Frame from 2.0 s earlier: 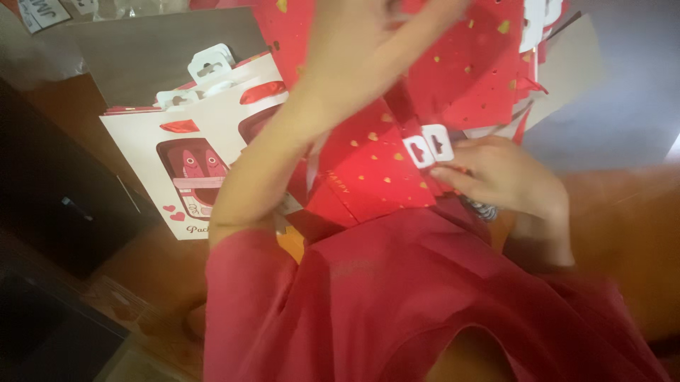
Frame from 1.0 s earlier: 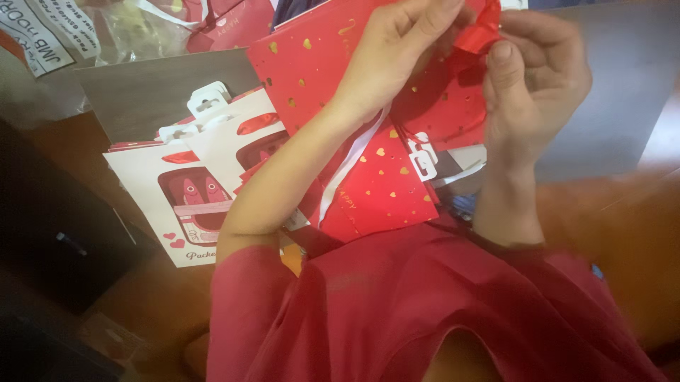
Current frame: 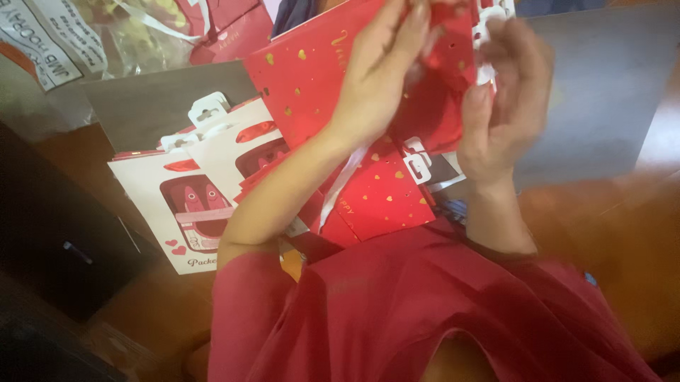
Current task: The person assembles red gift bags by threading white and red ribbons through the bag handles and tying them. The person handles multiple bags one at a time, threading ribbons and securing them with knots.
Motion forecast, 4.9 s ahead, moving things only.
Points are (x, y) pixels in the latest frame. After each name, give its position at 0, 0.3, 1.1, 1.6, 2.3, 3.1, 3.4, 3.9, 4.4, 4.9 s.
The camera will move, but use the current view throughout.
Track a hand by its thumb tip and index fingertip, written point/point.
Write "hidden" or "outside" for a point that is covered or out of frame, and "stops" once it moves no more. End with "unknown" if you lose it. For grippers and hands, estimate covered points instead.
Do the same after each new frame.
red Valentine gift bag with gold hearts: (356, 74) (382, 63) (369, 77) (360, 85) (348, 87) (348, 82) (346, 80) (348, 89) stops
red ribbon: (441, 27) (489, 108) (524, 88) (568, 130) stops
red ribbon: hidden hidden hidden hidden (426, 73) (462, 99) (525, 94) (446, 91) (497, 52) (450, 75)
white ribbon: (342, 180) (385, 192) (450, 176) stops
left hand: (429, 13)/(456, 7) (462, 77)/(485, 72) (428, 68)/(457, 66) (402, 65)/(405, 62) (412, 78)/(390, 82) (423, 66)/(408, 76) (417, 64)/(399, 71) (413, 65)/(423, 43) (390, 66)/(376, 71) (403, 72)/(399, 59)
right hand: (457, 93)/(490, 37) (426, 138)/(432, 77) (527, 110)/(546, 80) (483, 102)/(479, 81) (456, 96)/(460, 65) (482, 116)/(486, 112) (557, 92)/(557, 80) (462, 74)/(457, 43) (531, 51)/(518, 47) (445, 78)/(460, 39)

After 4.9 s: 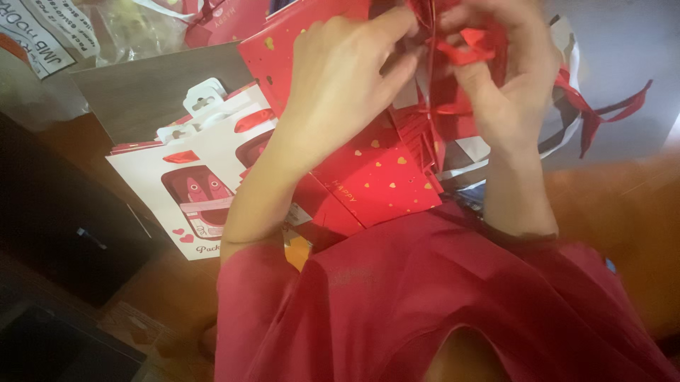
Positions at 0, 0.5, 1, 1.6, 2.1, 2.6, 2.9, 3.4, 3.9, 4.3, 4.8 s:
red ribbon: (467, 51) (472, 50) (477, 50) (483, 38) (481, 48) (474, 59) (473, 61) (477, 59) (476, 54) stops
left hand: (413, 50)/(408, 35) (415, 44)/(408, 33) (416, 41)/(415, 27) (419, 113)/(402, 87) (419, 102)/(408, 88) (428, 103)/(423, 92) (431, 113)/(415, 98) (424, 107)/(411, 99) (427, 97)/(411, 90) (424, 102)/(405, 99) (425, 96)/(404, 88)
right hand: (461, 54)/(481, 7) (445, 47)/(459, 30) (461, 41)/(472, 37) (458, 76)/(450, 54) (452, 99)/(459, 88) (459, 88)/(467, 85) (456, 87)/(467, 86) (463, 90)/(466, 86) (466, 86)/(466, 83) (463, 87)/(456, 79) (469, 87)/(448, 79)

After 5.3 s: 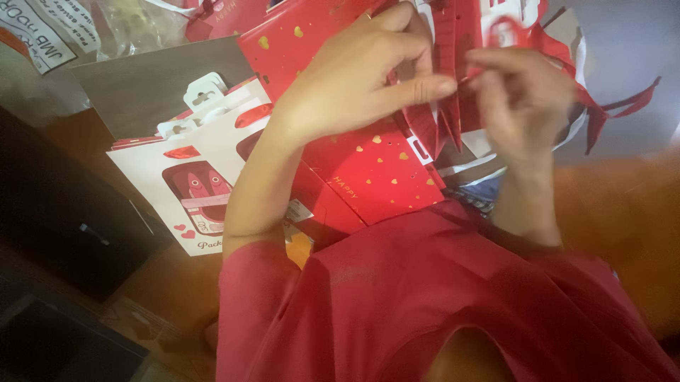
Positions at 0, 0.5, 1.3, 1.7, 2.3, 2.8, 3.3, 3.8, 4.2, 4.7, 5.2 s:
red Valentine gift bag with gold hearts: (345, 64) (348, 64) (331, 68) (325, 74) (325, 74) (352, 73) (353, 62) (416, 60) (361, 65) (350, 69) (339, 70)
white gift bag with sardine tin print: hidden hidden hidden hidden (444, 27) (353, 53) (343, 52) (348, 50) (345, 55) (345, 53) hidden
red ribbon: (505, 37) (559, 54) (604, 35) stops
red ribbon: hidden hidden hidden hidden hidden (508, 62) (499, 32) (595, 21) (506, 46) (508, 51) (552, 62)
left hand: (446, 92)/(408, 87) (453, 45)/(392, 72) (390, 30)/(376, 35) (404, 82)/(386, 100) (432, 73)/(383, 104) (441, 69)/(401, 63) (435, 78)/(436, 67) (450, 49)/(413, 18) (461, 42)/outside (432, 54)/outside (400, 49)/outside
right hand: (497, 71)/(484, 61) (578, 79)/(572, 64) (399, 138)/(396, 110) (485, 81)/(477, 69) (432, 71)/(431, 56) (539, 74)/(520, 78) (518, 45)/(517, 55) (633, 25)/(601, 51) (557, 31)/(546, 68) (569, 39)/(558, 72) (601, 18)/(613, 1)

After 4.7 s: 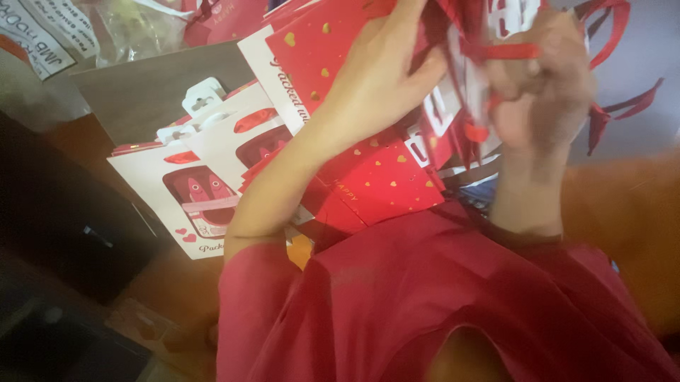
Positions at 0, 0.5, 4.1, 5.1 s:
red ribbon: (510, 51) (554, 62) hidden hidden
left hand: (433, 54)/outside (400, 49)/outside (422, 43)/outside (469, 99)/(458, 72)
right hand: (571, 39)/(560, 72) (604, 17)/outside (520, 25)/(508, 19) (508, 80)/(500, 65)

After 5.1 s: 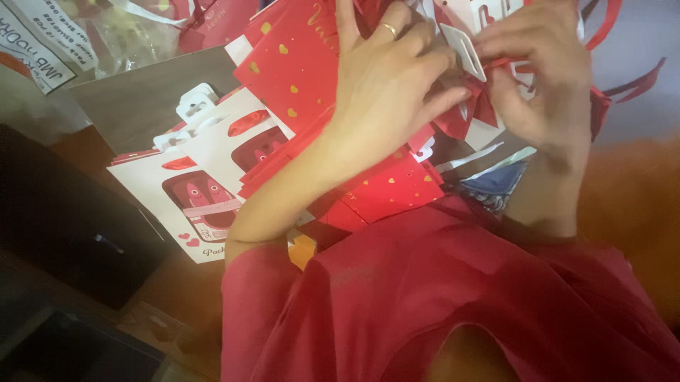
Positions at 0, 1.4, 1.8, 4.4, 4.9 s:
red Valentine gift bag with gold hearts: (329, 74) (333, 73) (334, 73) (329, 114) (196, 133)
stack of red HAPPY gift bags: (367, 186) (367, 186) (367, 186) (354, 174) (234, 199)
left hand: (460, 92)/(447, 65) (458, 77)/(449, 65) (447, 84)/(443, 68) unknown
right hand: (501, 69)/(491, 55) (493, 67)/(475, 56) (537, 64)/(513, 45) (403, 181)/(401, 156) (330, 193)/(324, 181)

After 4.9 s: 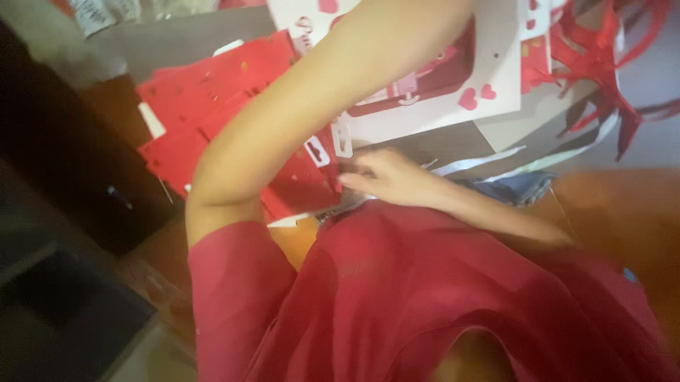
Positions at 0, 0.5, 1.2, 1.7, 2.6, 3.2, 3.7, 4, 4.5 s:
white gift bag with sardine tin print: hidden (398, 55) (378, 52) (397, 25) (388, 22) (381, 29) (386, 31) (381, 26) (386, 33)
red ribbon: hidden hidden (498, 48) (493, 12) outside outside outside outside outside
right hand: (343, 179)/(338, 166) (550, 62)/(560, 25) (519, 77)/(530, 38) (516, 4)/outside outside (527, 4)/outside outside outside outside

